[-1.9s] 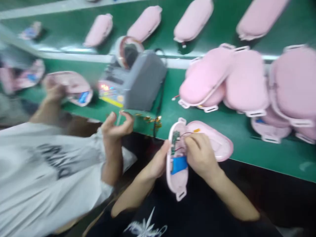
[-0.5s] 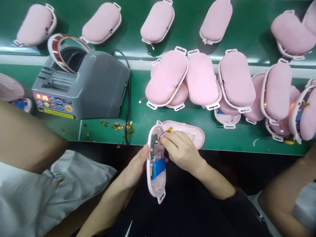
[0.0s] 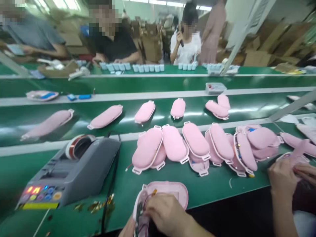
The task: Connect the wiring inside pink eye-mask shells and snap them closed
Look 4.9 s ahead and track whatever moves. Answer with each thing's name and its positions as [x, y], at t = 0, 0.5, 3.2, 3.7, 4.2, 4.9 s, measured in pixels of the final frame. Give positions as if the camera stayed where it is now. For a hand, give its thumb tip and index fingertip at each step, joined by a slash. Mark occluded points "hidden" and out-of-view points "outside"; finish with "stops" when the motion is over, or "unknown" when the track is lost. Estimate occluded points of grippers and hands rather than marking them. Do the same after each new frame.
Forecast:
pink shell base with circuit board and blue battery: [141, 216] hidden hidden hidden [146, 186] [155, 202]
pink padded shell cover: [169, 195] [159, 193] hidden hidden [157, 183] [164, 190]
right hand: [144, 209]/[145, 211] [150, 206]/[160, 187] outside/[280, 165] [306, 182]/[280, 166] [239, 184]/[227, 163] [158, 205]/[155, 171]

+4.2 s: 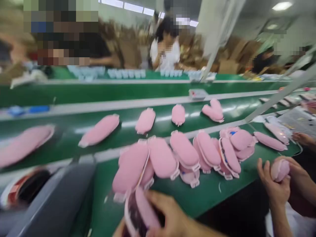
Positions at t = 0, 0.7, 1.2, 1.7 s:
pink shell base with circuit board and blue battery: [133, 216] [146, 235] [142, 231] [139, 228]
pink padded shell cover: [147, 211] [155, 216] [154, 219] [152, 223]
left hand: [144, 211]/[145, 197] [138, 235]/[146, 212] [152, 190]/[151, 161] [148, 231]/[148, 205]
right hand: [229, 194]/[216, 173] outside/[143, 196] [284, 186]/[276, 166] [167, 233]/[155, 193]

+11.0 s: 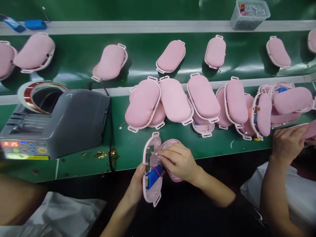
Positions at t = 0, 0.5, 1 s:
right hand: [159, 157]/[155, 156] [157, 155]/[154, 155] [162, 151]/[160, 154]

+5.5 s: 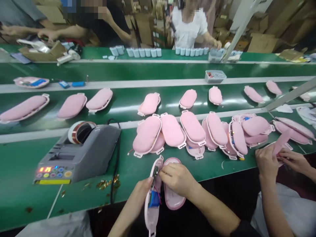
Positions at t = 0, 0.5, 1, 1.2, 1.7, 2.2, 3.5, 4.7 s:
pink shell base with circuit board and blue battery: [154, 196] [159, 192] [165, 187] [160, 179] [153, 179] [152, 189] [147, 208] [157, 195]
pink padded shell cover: [174, 184] [174, 184] [174, 184] [174, 184] [174, 184] [174, 184] [162, 202] [163, 180]
right hand: [159, 174]/[161, 179] [155, 167]/[165, 171] [154, 172]/[158, 171] [154, 172]/[150, 171] [153, 171]/[150, 173] [181, 176]/[182, 180] [171, 207]/[166, 198] [167, 197]/[160, 172]

